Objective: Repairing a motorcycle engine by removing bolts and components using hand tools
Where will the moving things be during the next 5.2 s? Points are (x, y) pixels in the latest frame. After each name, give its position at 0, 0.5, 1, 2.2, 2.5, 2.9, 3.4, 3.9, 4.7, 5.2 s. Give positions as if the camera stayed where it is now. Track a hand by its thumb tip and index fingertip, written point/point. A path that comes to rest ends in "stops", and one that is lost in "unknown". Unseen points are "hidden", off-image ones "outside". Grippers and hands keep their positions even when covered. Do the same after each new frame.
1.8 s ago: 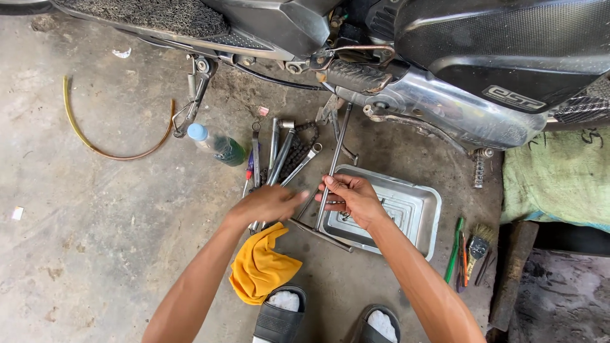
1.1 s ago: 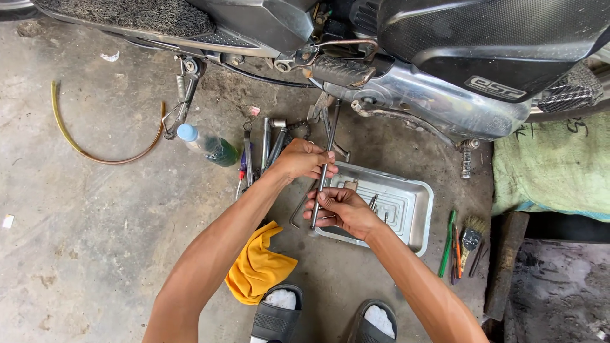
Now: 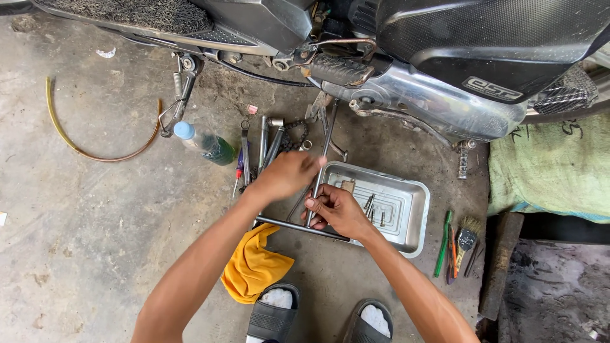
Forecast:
left hand: (324, 163)/(309, 176) (324, 242)/(304, 229) (292, 226)/(320, 228) (265, 186)/(276, 208) (308, 163)/(305, 162) (329, 167)/(323, 170) (323, 164)/(314, 165) (331, 172)/(329, 172) (327, 163)/(333, 168) (325, 165)/(323, 165)
right hand: (307, 201)/(308, 201) (318, 184)/(310, 200) (315, 177)/(307, 188) (317, 178)/(311, 176) (316, 181)/(315, 181) (319, 177)/(313, 183) (312, 200)/(307, 201) (325, 195)/(311, 200) (312, 202)/(310, 202) (312, 197)/(297, 196)

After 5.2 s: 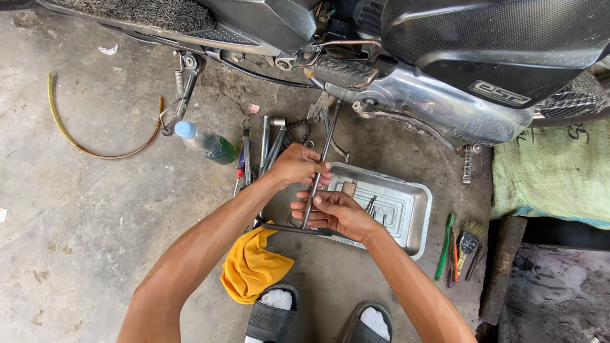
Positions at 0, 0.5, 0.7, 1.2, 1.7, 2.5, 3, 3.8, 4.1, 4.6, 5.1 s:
left hand: (328, 165)/(326, 165) (326, 167)/(323, 174) (331, 176)/(324, 177) (325, 174)/(330, 171) (325, 173)/(323, 171) (330, 175)/(323, 177) (329, 172)/(333, 176) (329, 174)/(331, 168) (326, 171)/(333, 167) (325, 169)/(323, 171) (325, 168)/(333, 169)
right hand: (315, 197)/(299, 196) (311, 203)/(313, 204) (311, 199)/(303, 204) (308, 206)/(299, 205) (312, 200)/(296, 194) (306, 197)/(303, 203) (314, 202)/(293, 199) (311, 195)/(293, 196) (313, 196)/(295, 195) (309, 202)/(304, 205) (314, 194)/(301, 194)

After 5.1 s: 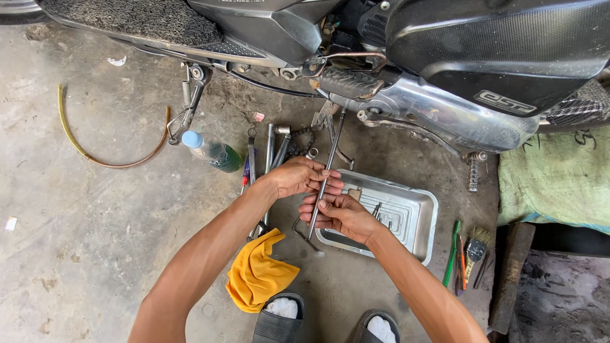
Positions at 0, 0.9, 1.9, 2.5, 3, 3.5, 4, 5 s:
left hand: (330, 174)/(339, 175) (318, 172)/(329, 165) (330, 165)/(326, 165) (329, 182)/(329, 181) (323, 169)/(320, 173) (333, 175)/(329, 178) (332, 176)/(322, 177) (333, 188)/(327, 179)
right hand: (320, 200)/(307, 201) (314, 201)/(303, 202) (313, 202)/(305, 204) (308, 201)/(305, 209) (315, 203)/(307, 205) (309, 200)/(295, 204) (309, 205)/(308, 209) (307, 203)/(316, 212)

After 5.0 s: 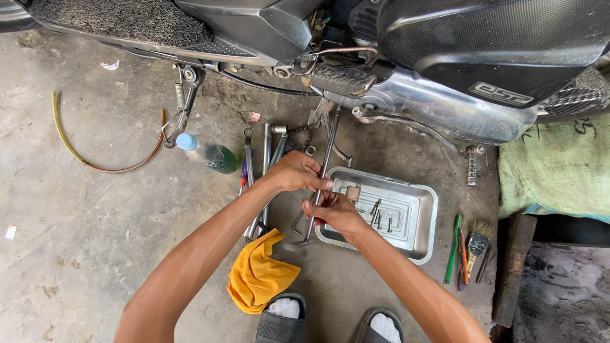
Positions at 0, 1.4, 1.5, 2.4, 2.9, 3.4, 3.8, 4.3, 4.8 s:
left hand: (329, 187)/(323, 178) (322, 176)/(331, 175) (320, 174)/(331, 173) (319, 179)/(330, 178) (330, 191)/(321, 184) (318, 183)/(324, 179) (327, 191)/(323, 183) (329, 183)/(328, 175) (329, 187)/(321, 184)
right hand: (303, 203)/(313, 211) (310, 202)/(299, 203) (310, 203)/(303, 206) (308, 209)/(301, 210) (304, 206)/(308, 213) (307, 203)/(301, 205) (304, 201)/(310, 211) (309, 203)/(301, 204) (307, 199)/(313, 206)

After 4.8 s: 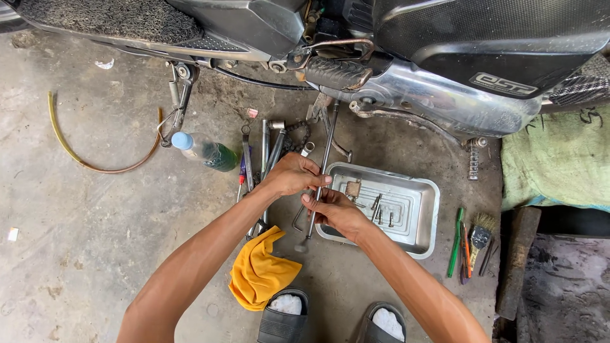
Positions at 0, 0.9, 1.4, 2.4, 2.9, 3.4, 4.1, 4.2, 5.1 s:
left hand: (328, 183)/(320, 180) (327, 181)/(320, 178) (313, 167)/(322, 171) (318, 157)/(322, 164) (326, 181)/(323, 175) (318, 168)/(319, 165) (315, 172)/(327, 170) stops
right hand: (306, 196)/(312, 203) (304, 203)/(301, 203) (309, 200)/(302, 203) (307, 198)/(305, 205) (296, 198)/(294, 206) (309, 198)/(301, 203) (308, 193)/(294, 196) (310, 195)/(297, 198) (310, 189)/(293, 193)

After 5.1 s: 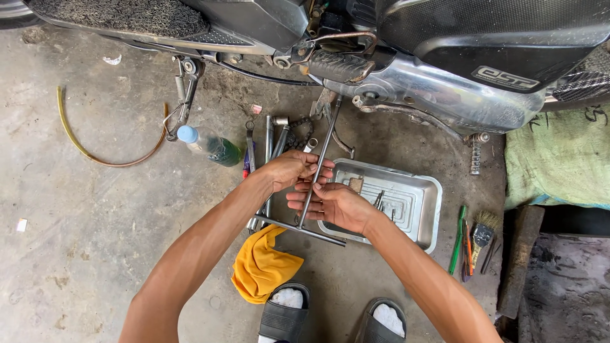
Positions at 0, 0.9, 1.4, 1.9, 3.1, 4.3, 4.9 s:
steel T-handle socket wrench: (317, 171) (323, 173) (320, 172) (325, 174) stops
left hand: (318, 166)/(330, 164) (329, 168)/(333, 168) (320, 162)/(323, 164) (335, 176)/(331, 172) (336, 170)/(327, 166) (333, 175)/(328, 173) (333, 175)/(324, 173)
right hand: (313, 182)/(297, 186) (313, 186)/(298, 195) (314, 193)/(306, 196) (304, 194)/(306, 200) (311, 198)/(318, 207) (319, 194)/(313, 202) (317, 195)/(314, 201)

